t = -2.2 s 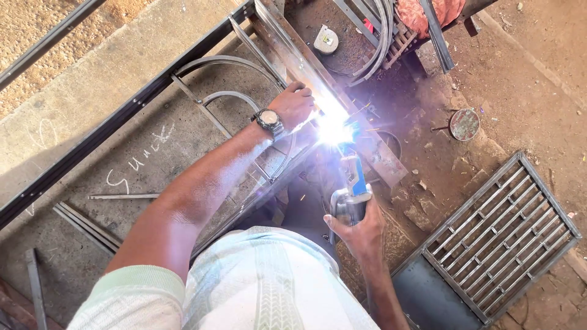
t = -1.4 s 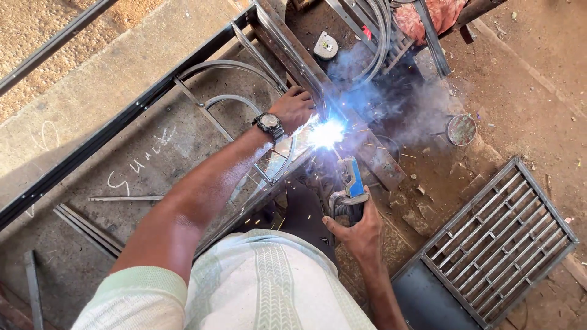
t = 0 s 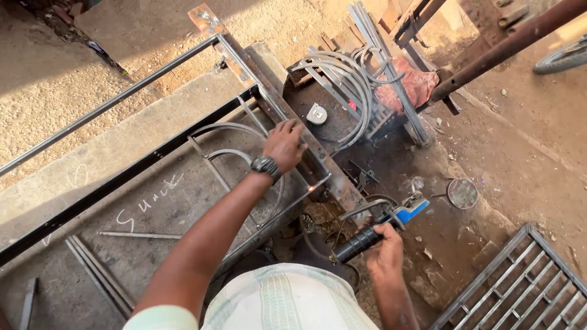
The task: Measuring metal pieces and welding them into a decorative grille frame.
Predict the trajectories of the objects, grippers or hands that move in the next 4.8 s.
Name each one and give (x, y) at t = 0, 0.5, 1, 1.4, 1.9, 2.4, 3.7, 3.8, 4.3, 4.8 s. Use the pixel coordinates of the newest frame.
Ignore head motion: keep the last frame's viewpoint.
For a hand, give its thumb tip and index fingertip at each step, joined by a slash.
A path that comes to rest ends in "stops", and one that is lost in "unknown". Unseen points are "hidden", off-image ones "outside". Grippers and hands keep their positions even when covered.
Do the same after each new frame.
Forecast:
blue and black welding electrode holder: (383, 229) (366, 223) (343, 214) (117, 259) (136, 259) (86, 272) stops
white and green tape measure: (316, 115) (304, 141) (283, 188) outside outside (102, 307) (165, 231) (166, 233) (140, 211) (95, 180)
flat steel bar: (28, 304) (28, 304) (28, 304) (28, 304) (28, 304) (28, 304) outside outside outside outside
left hand: (302, 145)/(298, 123) (322, 114)/(308, 113) (274, 205)/(276, 188) outside outside (65, 329)/(64, 323) (41, 296)/(32, 289) (42, 296)/(33, 288) (36, 300)/(28, 291) (39, 297)/(31, 287)

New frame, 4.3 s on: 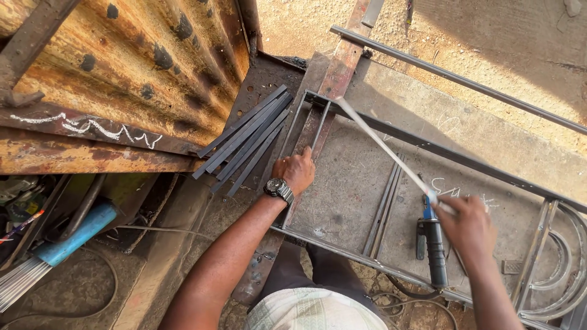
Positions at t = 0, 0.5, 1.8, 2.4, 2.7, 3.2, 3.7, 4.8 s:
white and green tape measure: (448, 208) (440, 146) (446, 173) (398, 252) (393, 257) (391, 257) (411, 262) (362, 221)
right hand: (433, 208)/(441, 201) (423, 154)/(431, 148) (434, 181)/(442, 170) (387, 252)/(389, 243) (380, 259)/(384, 248) (380, 258)/(382, 247) (397, 267)/(398, 255) (420, 242)/(457, 219)

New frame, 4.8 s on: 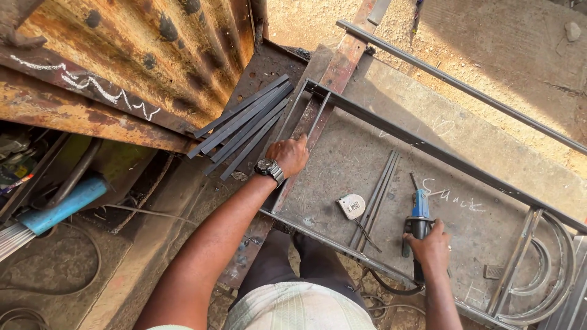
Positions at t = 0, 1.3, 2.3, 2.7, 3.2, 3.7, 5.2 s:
blue and black welding electrode holder: (420, 229) (396, 143) (366, 135) (364, 136) (364, 133) (363, 134) (393, 153)
right hand: (404, 238)/(442, 219) (392, 147)/(395, 129) (341, 166)/(384, 128) (340, 167)/(381, 125) (341, 166)/(381, 124) (340, 164)/(381, 125) (368, 171)/(387, 154)

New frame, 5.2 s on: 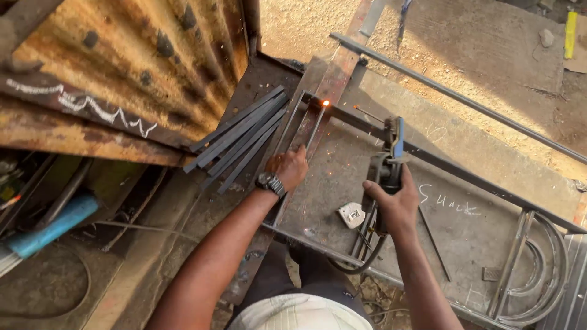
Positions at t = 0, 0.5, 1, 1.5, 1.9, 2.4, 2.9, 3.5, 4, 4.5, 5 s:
blue and black welding electrode holder: (391, 167) (372, 238) (347, 251) (333, 254) (329, 252) (329, 255) (326, 252) (326, 248) (377, 262) outside outside
flat steel bar: (305, 151) (301, 154) (306, 158) (307, 158) (307, 157) (308, 150) (305, 142) (308, 151) (322, 162) (342, 188) (342, 188)
left hand: (303, 162)/(300, 148) (301, 151)/(295, 138) (305, 153)/(302, 124) (306, 151)/(303, 124) (306, 151)/(304, 126) (305, 147)/(304, 124) (299, 143)/(304, 132) (306, 147)/(305, 127) (311, 157)/(314, 134) (316, 163)/(324, 133) (305, 172)/(303, 153)
right hand: (367, 185)/(384, 168) (351, 269)/(373, 236) (334, 300)/(353, 248) (323, 300)/(343, 241) (321, 298)/(339, 239) (320, 298)/(339, 238) (318, 296)/(334, 238) (319, 293)/(336, 240) (356, 288)/(376, 260) outside outside

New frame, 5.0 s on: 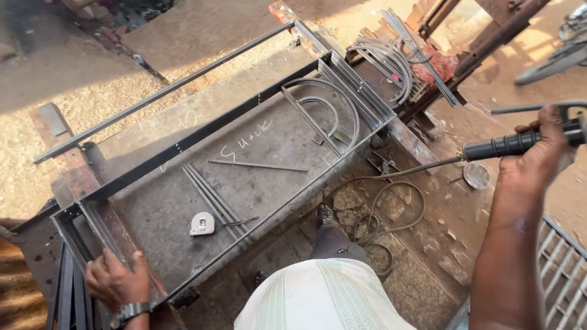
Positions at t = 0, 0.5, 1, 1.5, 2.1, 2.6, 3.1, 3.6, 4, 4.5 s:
blue and black welding electrode holder: (532, 140) (456, 145) hidden hidden hidden hidden hidden hidden hidden hidden
white and green tape measure: (202, 224) (186, 237) (217, 244) (378, 141) (370, 150) (419, 219) (442, 189) (427, 151) (426, 151) (424, 158)
flat steel bar: (258, 165) (258, 165) (258, 165) (258, 165) (251, 172) (277, 169) (314, 136) (310, 133) (309, 130) (311, 128)
left hand: (138, 254)/(111, 250) (191, 248)/(176, 223) (227, 235)/(213, 250) (364, 158)/(357, 147) (274, 170)/(266, 182) (285, 170)/(286, 176) (327, 151)/(322, 152) (326, 155)/(313, 151) (327, 154)/(312, 150) (327, 151)/(313, 146)
right hand: (547, 108)/(556, 113) (449, 136)/(454, 136) (422, 170)/(419, 173) (398, 124)/(382, 124) (367, 155)/(369, 140) (415, 223)/(412, 207) (434, 191)/(434, 177) (421, 156)/(415, 146) (419, 154)/(415, 145) (418, 161)/(413, 153)

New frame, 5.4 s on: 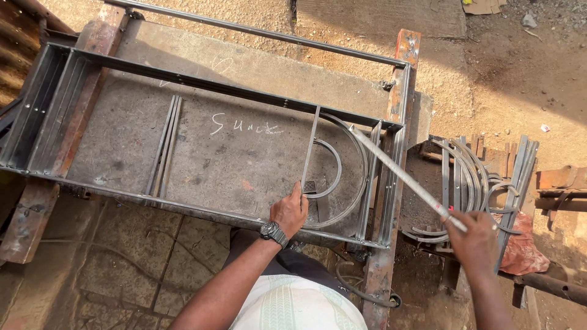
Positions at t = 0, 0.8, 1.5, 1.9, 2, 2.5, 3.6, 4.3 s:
white and green tape measure: (458, 223) (447, 151) (438, 142) (436, 149) (442, 165) (426, 240) (436, 248) (411, 196)
right hand: (444, 224)/(451, 217) (436, 154)/(439, 146) (426, 146)/(427, 139) (422, 151)/(426, 147) (427, 170)/(432, 166) (415, 243)/(416, 235) (423, 249)/(425, 241) (413, 152)/(416, 152)

